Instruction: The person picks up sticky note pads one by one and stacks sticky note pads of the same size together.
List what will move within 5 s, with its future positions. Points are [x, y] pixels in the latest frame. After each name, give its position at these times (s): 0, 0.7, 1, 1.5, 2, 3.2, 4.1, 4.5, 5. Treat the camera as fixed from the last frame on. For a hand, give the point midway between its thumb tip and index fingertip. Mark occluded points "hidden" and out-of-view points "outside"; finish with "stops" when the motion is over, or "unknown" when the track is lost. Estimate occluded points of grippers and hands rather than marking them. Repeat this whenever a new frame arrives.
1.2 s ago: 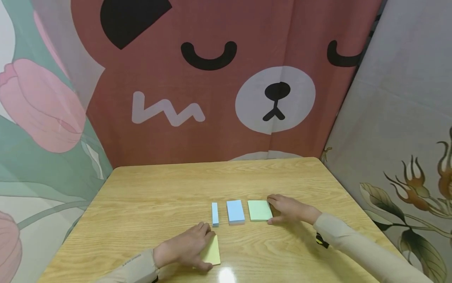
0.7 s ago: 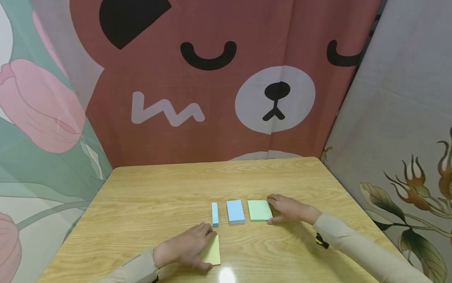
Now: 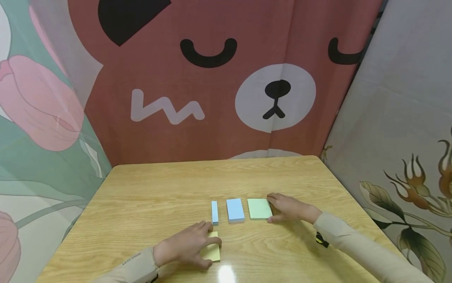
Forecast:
yellow square sticky note pad: [209, 247] [210, 245] [212, 245] [218, 241] [226, 233] [242, 212] [253, 206] [258, 205] [263, 206]
left hand: [219, 254] [220, 252] [222, 252] [229, 247] [236, 238] [250, 218] [262, 211] [267, 212] [272, 211]

